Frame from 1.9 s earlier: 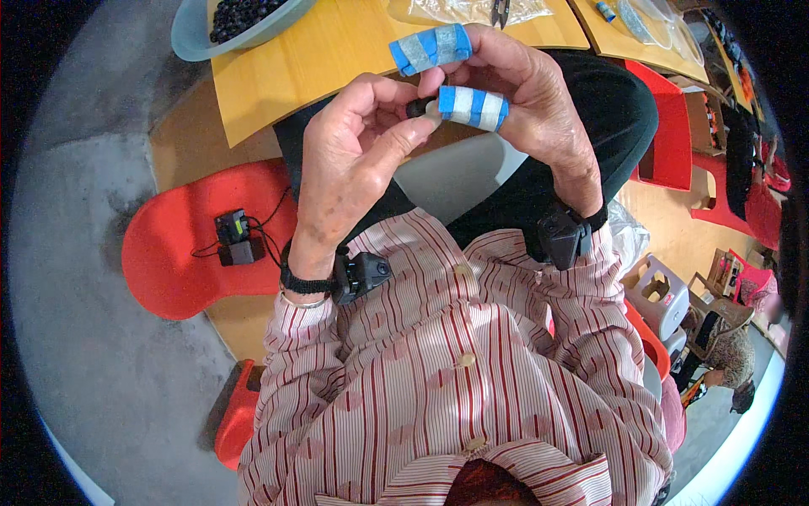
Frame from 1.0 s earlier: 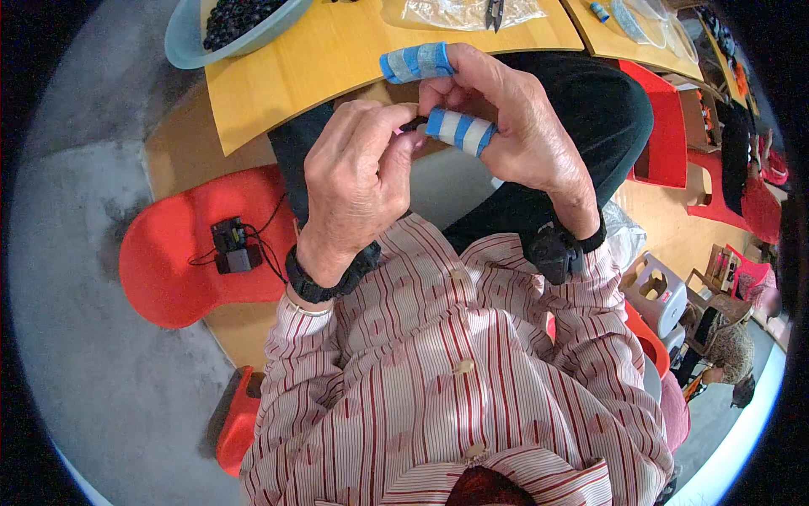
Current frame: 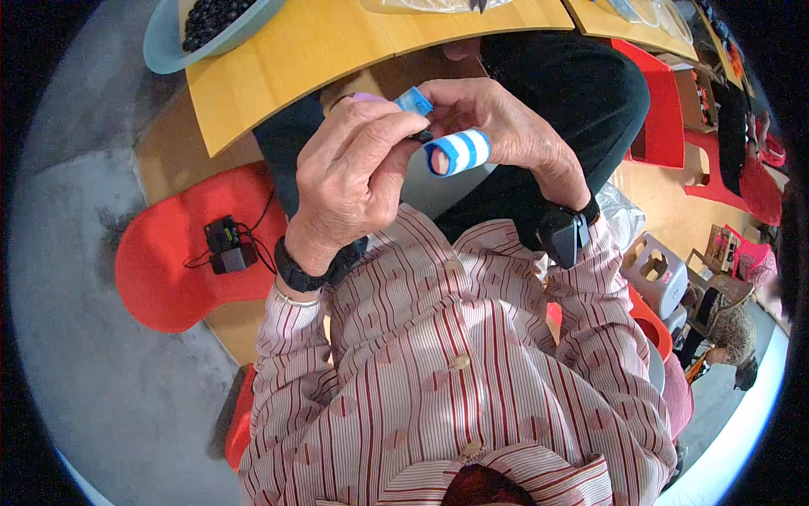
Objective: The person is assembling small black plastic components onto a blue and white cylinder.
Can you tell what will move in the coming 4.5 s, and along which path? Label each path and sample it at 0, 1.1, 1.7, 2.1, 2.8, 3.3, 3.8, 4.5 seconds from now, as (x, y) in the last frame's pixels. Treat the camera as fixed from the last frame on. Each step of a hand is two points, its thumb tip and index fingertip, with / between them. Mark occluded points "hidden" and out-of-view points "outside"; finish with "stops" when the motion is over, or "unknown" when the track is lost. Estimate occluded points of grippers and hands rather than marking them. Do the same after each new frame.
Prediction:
black plastic cord lock: (422, 135) hidden (411, 144) (407, 151) stops
left hand: (406, 140)/(415, 120) (395, 168)/(422, 150) (371, 146)/(372, 117) (397, 134)/(398, 110) (398, 152)/(394, 113) (398, 151)/(397, 118) (402, 152)/(400, 120) (399, 158)/(400, 114)
right hand: (423, 166)/(402, 124) (413, 193)/(400, 155) (407, 184)/(398, 130) (405, 187)/(394, 138) (400, 184)/(391, 137) (403, 183)/(400, 135) (407, 177)/(402, 129) (400, 188)/(399, 144)

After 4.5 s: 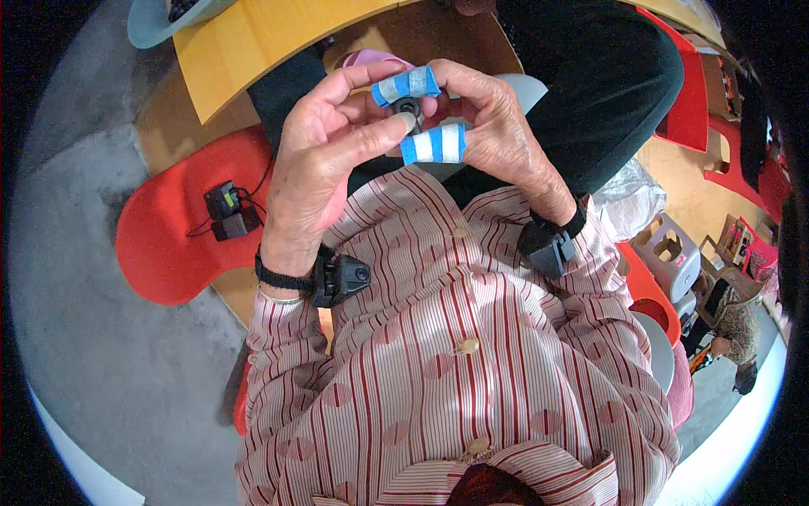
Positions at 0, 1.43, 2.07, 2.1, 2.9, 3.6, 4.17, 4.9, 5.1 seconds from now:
left hand: (405, 120)/(406, 70) (397, 124)/(404, 69) (409, 114)/(407, 76) (408, 113)/(406, 75) (386, 126)/(416, 102) (379, 141)/(408, 116) (373, 140)/(403, 116) (422, 176)/(384, 94) (423, 171)/(383, 93)
right hand: (406, 154)/(406, 104) (401, 158)/(403, 103) (404, 144)/(406, 96) (405, 143)/(407, 95) (402, 149)/(394, 107) (401, 164)/(397, 123) (389, 161)/(393, 125) (394, 169)/(394, 107) (393, 169)/(395, 113)

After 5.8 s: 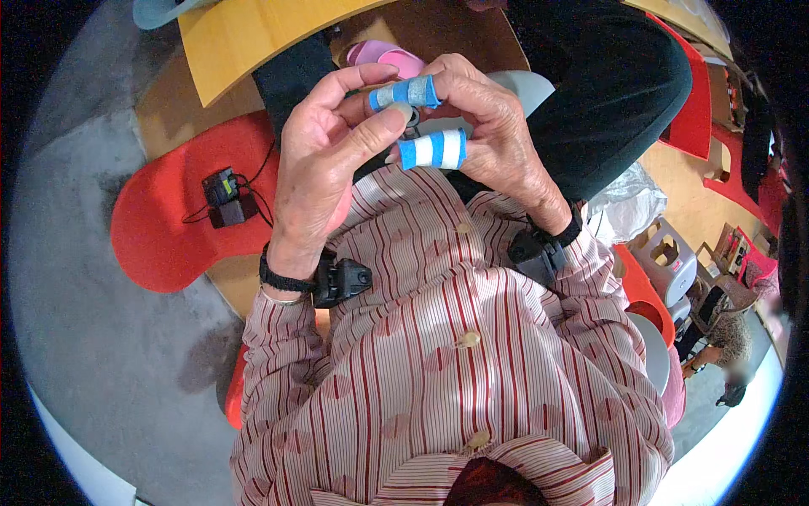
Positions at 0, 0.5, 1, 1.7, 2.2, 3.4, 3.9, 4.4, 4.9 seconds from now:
black plastic cord lock: (411, 120) (410, 113) (399, 102) (410, 101) (408, 110) (407, 107) (407, 94) stops
left hand: (396, 112)/(395, 71) (396, 108)/(393, 71) (400, 108)/(395, 67) (430, 168)/(398, 65) (429, 160)/(399, 74) (429, 161)/(393, 70) (423, 136)/(408, 64) (402, 109)/(418, 85) (404, 105)/(418, 80)
right hand: (407, 159)/(409, 101) (405, 150)/(404, 95) (401, 139)/(410, 88) (400, 141)/(404, 85) (401, 145)/(405, 95) (398, 148)/(401, 92) (399, 133)/(397, 90) (439, 99)/(402, 85) (444, 88)/(407, 83)

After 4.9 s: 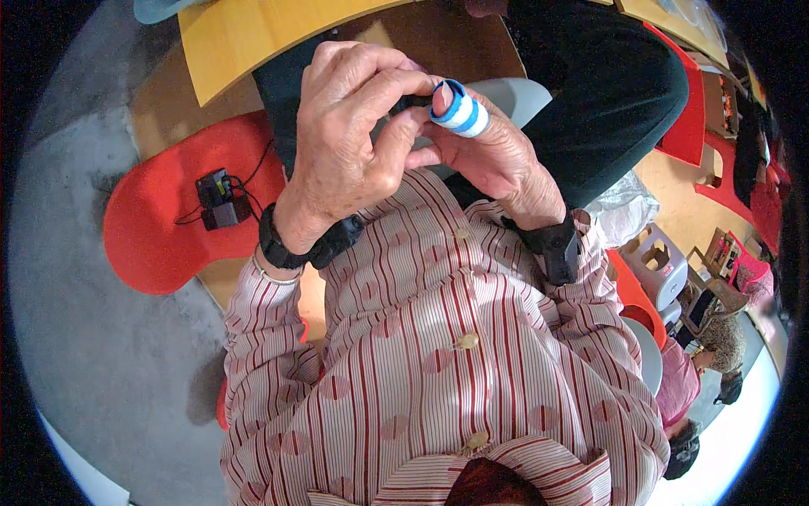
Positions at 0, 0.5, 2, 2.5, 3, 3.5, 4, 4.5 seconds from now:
left hand: (408, 113)/(423, 88) (414, 114)/(419, 91) (413, 121)/(421, 91) (420, 121)/(433, 87) (418, 121)/(436, 89) (420, 133)/(436, 100) (415, 129)/(427, 99) (409, 128)/(420, 99)
right hand: (449, 97)/(410, 90) (470, 83)/(416, 96) (453, 85)/(400, 97) (464, 97)/(413, 96) (452, 103)/(412, 85) (425, 123)/(412, 102) (432, 117)/(406, 101) (429, 109)/(399, 106)

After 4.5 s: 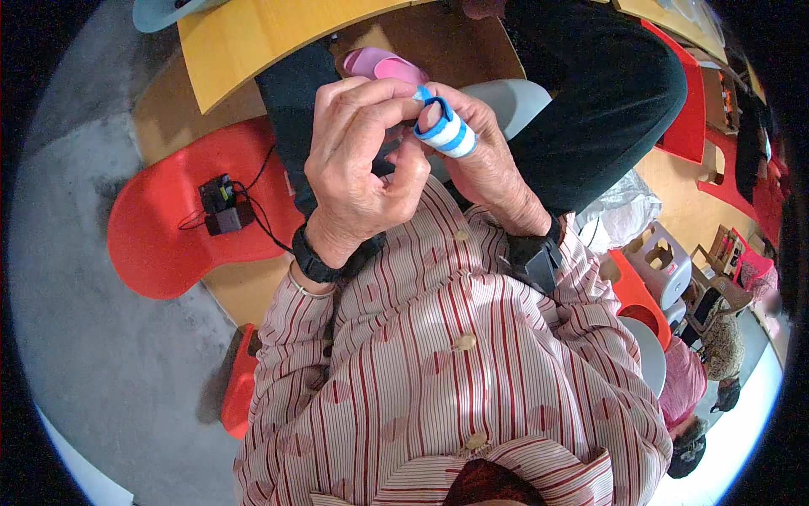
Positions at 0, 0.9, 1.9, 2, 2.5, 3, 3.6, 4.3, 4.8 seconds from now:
black plastic cord lock: hidden hidden hidden hidden hidden (381, 135) (373, 142) (455, 80) hidden
left hand: (405, 134)/(414, 105) (397, 140)/(407, 112) (389, 142)/(398, 112) (390, 144)/(399, 114) (383, 146)/(398, 109) (403, 156)/(385, 67) (315, 111)/(374, 84) (356, 87)/(367, 86) (376, 116)/(375, 107)
right hand: (423, 114)/(395, 112) (401, 126)/(394, 124) (392, 133)/(387, 127) (390, 141)/(384, 124) (383, 151)/(388, 113) (376, 168)/(394, 124) (372, 167)/(393, 139) (440, 99)/(448, 78) (674, 57)/(680, 42)

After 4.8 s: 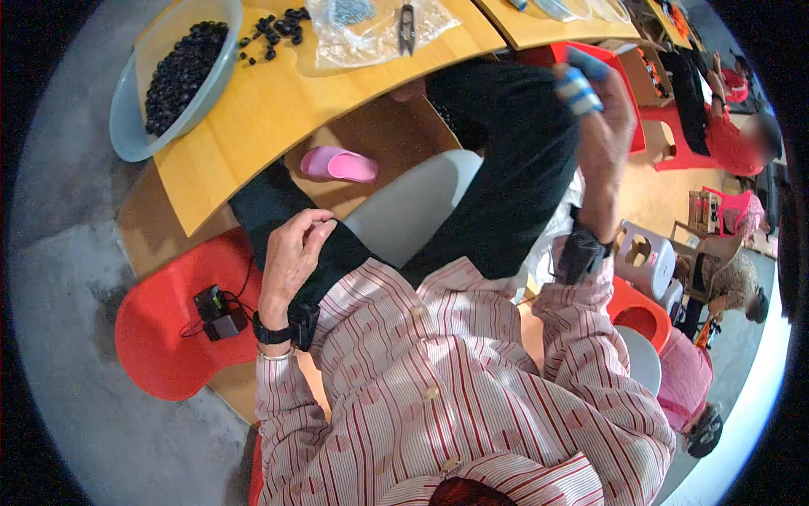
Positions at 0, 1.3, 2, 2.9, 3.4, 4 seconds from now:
black plastic barrel piece: hidden (282, 60) (306, 77) (312, 75) (327, 77) (326, 74)
left hand: (328, 224)/(327, 215) (291, 63)/(278, 62) (315, 76)/(308, 72) (318, 83)/(310, 70) (327, 84)/(321, 73) (329, 80)/(322, 72)
right hand: (566, 79)/(570, 59) (555, 73)/(557, 49) (419, 38)/(411, 20) (401, 45)/(399, 32) (348, 65)/(335, 42) (338, 68)/(332, 47)

